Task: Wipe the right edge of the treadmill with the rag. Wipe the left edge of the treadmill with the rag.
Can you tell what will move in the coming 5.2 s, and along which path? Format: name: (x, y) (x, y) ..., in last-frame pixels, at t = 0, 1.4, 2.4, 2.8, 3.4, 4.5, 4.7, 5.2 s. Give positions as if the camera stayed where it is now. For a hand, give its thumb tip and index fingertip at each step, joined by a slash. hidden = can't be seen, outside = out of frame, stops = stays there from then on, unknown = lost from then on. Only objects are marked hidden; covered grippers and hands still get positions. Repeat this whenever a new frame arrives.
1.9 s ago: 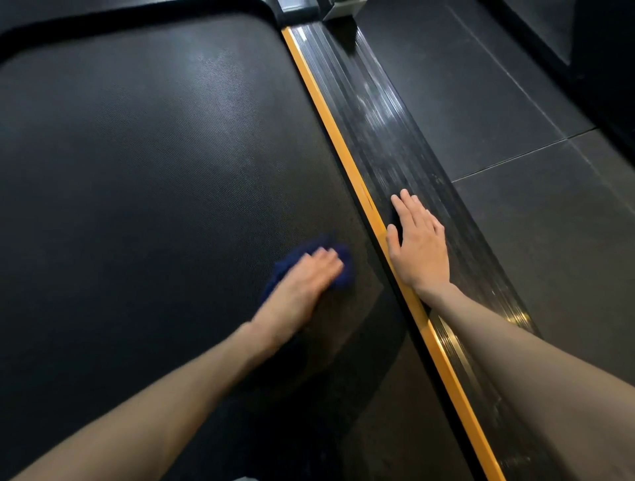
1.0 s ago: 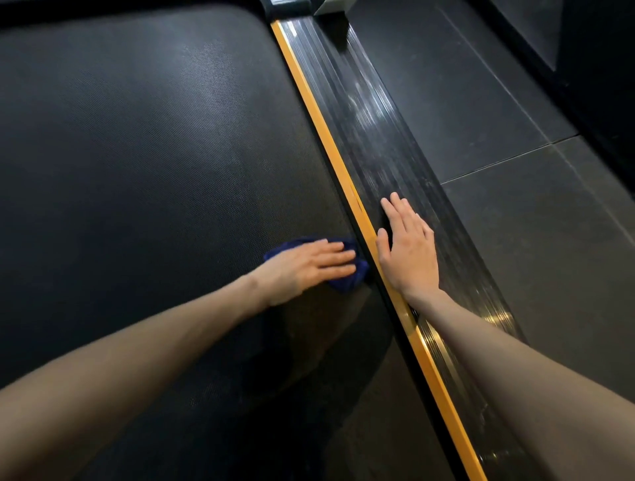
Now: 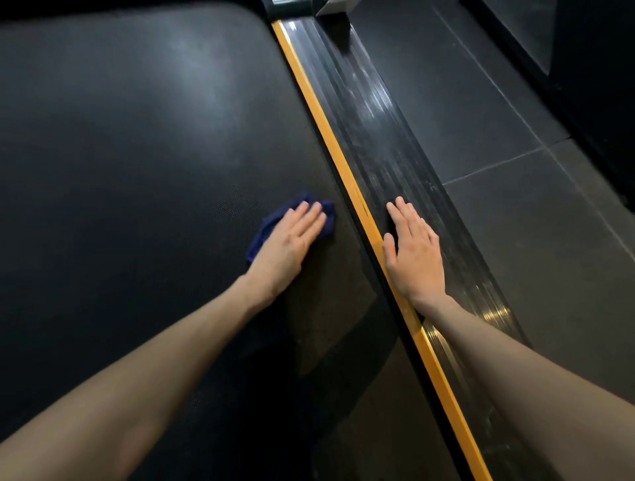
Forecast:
dark blue rag: (291, 228) (216, 362) (8, 456) outside (9, 418) (147, 380) outside (96, 467)
left hand: (302, 241)/(326, 207) (109, 382)/(130, 342) outside outside outside outside outside outside
right hand: (386, 230)/(391, 201) (175, 385)/(195, 323) (34, 473)/outside (34, 392)/outside (39, 419)/outside (169, 391)/(126, 367) outside (110, 468)/(58, 459)

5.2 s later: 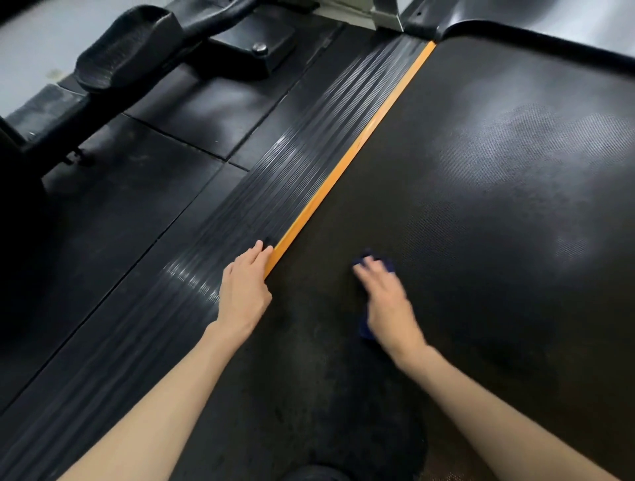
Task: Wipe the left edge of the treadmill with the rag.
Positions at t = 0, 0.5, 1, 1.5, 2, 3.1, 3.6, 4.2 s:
dark blue rag: (374, 291) (410, 264) (394, 264) (328, 293) (280, 336) (302, 343) (323, 342) (271, 338)
left hand: (255, 280)/(266, 238) (243, 289)/(257, 254) (246, 291)/(256, 250) (243, 290)/(257, 251) (244, 289)/(257, 246) (251, 297)/(258, 250) (251, 290)/(259, 250) (240, 292)/(258, 247)
right hand: (381, 298)/(363, 268) (415, 277)/(404, 239) (402, 284)/(384, 248) (327, 307)/(309, 295) (281, 366)/(257, 356) (311, 365)/(282, 341) (334, 361)/(304, 339) (283, 358)/(245, 345)

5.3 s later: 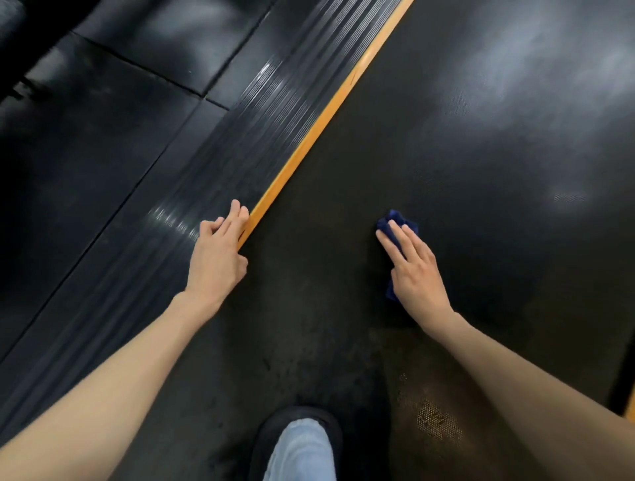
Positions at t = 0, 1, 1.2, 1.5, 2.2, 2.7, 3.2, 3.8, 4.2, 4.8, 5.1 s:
dark blue rag: (399, 245) (260, 329) (316, 258) (231, 337) (228, 327) (231, 288) (283, 261) (335, 242) (254, 349) (266, 367) (363, 290)
left hand: (232, 258)/(242, 208) (220, 267)/(227, 235) (202, 288)/(201, 253) (193, 293)/(202, 249) (178, 306)/(185, 266) (178, 305)/(185, 265) (175, 309)/(182, 265) (174, 312)/(183, 266) (169, 319)/(181, 268) (172, 321)/(180, 269) (177, 325)/(180, 268)
right hand: (395, 265)/(386, 227) (269, 342)/(238, 318) (313, 269)/(302, 239) (246, 358)/(212, 323) (244, 343)/(205, 321) (240, 285)/(223, 249) (289, 263)/(279, 235) (341, 259)/(329, 225) (257, 358)/(245, 341) (272, 372)/(255, 355) (367, 307)/(359, 274)

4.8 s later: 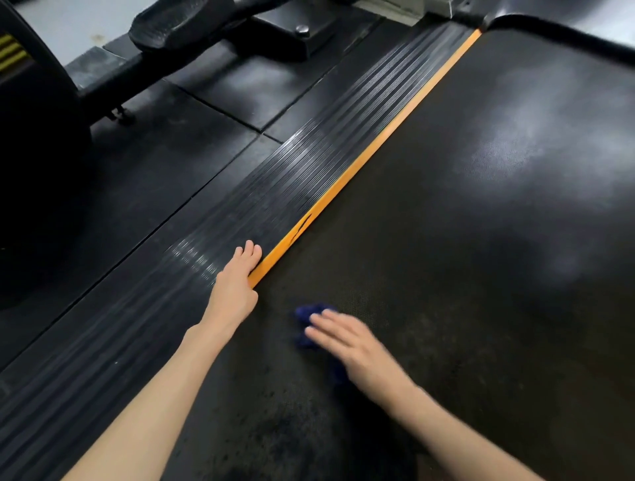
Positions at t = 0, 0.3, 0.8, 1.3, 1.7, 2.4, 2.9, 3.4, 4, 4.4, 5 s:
dark blue rag: (323, 337) (416, 278) (430, 273) (419, 295) (343, 338) (351, 299) (343, 297) (339, 310) (375, 257) (296, 319) (314, 295)
left hand: (239, 284)/(254, 237) (244, 287)/(256, 235) (248, 291)/(255, 238) (239, 291)/(255, 237) (241, 290)/(254, 235) (245, 292)/(254, 235) (250, 292)/(254, 236) (248, 292)/(253, 234) (245, 291)/(252, 234) (226, 286)/(248, 253) (229, 294)/(244, 255)
right hand: (331, 340)/(312, 327) (419, 294)/(411, 263) (439, 281)/(435, 258) (420, 292)/(416, 278) (348, 344)/(332, 331) (367, 278)/(373, 263) (351, 268)/(357, 275) (348, 267)/(362, 266) (372, 262)/(371, 236) (304, 337)/(280, 322) (292, 318)/(291, 300)

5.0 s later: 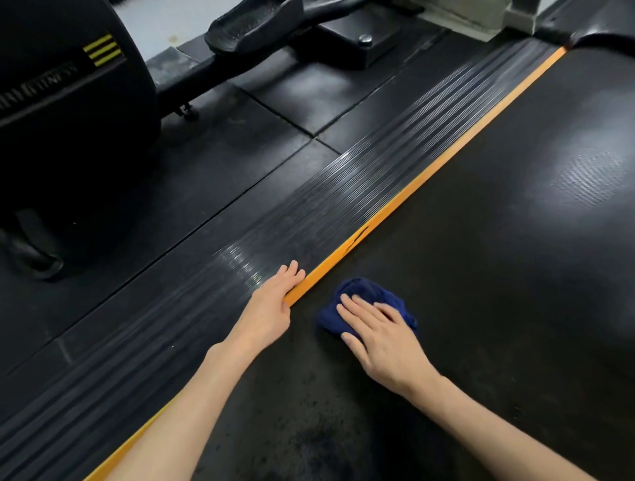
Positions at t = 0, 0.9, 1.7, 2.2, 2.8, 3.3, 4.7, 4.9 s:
dark blue rag: (365, 309) (369, 330) (385, 315) (408, 274) (403, 269) (389, 277) (351, 320) (399, 288)
left hand: (282, 296)/(300, 260) (319, 287)/(318, 261) (365, 286)/(357, 269) (390, 245)/(406, 244) (306, 280)/(315, 251) (298, 283)/(315, 253) (244, 326)/(272, 280) (244, 332)/(274, 279)
right hand: (342, 330)/(340, 311) (356, 299)/(375, 294) (400, 293)/(406, 282) (403, 256)/(425, 254) (381, 284)/(392, 254) (389, 297)/(384, 260) (370, 336)/(350, 305) (401, 317)/(404, 277)

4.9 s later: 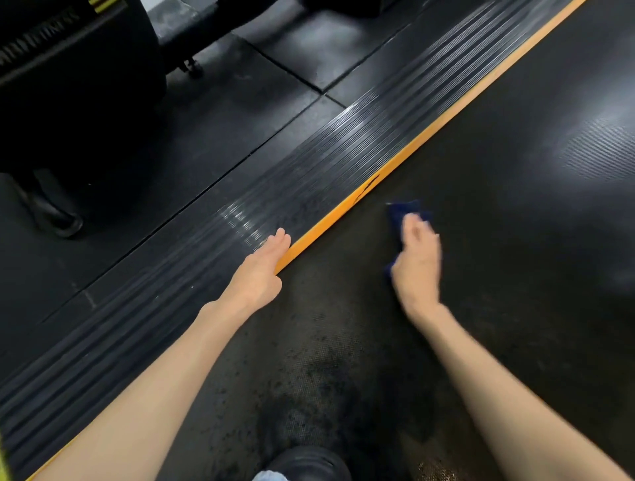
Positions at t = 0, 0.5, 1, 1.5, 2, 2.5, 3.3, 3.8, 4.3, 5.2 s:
dark blue rag: (407, 236) (427, 249) (394, 275) (317, 311) (294, 309) (389, 219) (265, 343) (331, 282) (367, 268) (507, 310)
left hand: (258, 274)/(285, 226) (263, 275)/(285, 227) (265, 280)/(284, 229) (257, 277)/(285, 231) (254, 270)/(279, 239) (254, 283)/(271, 243) (251, 283)/(271, 241) (257, 279)/(272, 236) (265, 277)/(272, 235) (363, 270)/(397, 243)
right hand: (408, 263)/(413, 226) (444, 273)/(431, 241) (412, 283)/(394, 263) (335, 321)/(313, 304) (298, 342)/(268, 303) (398, 240)/(394, 211) (285, 370)/(253, 340) (343, 304)/(327, 272) (374, 285)/(363, 258) (532, 337)/(514, 296)

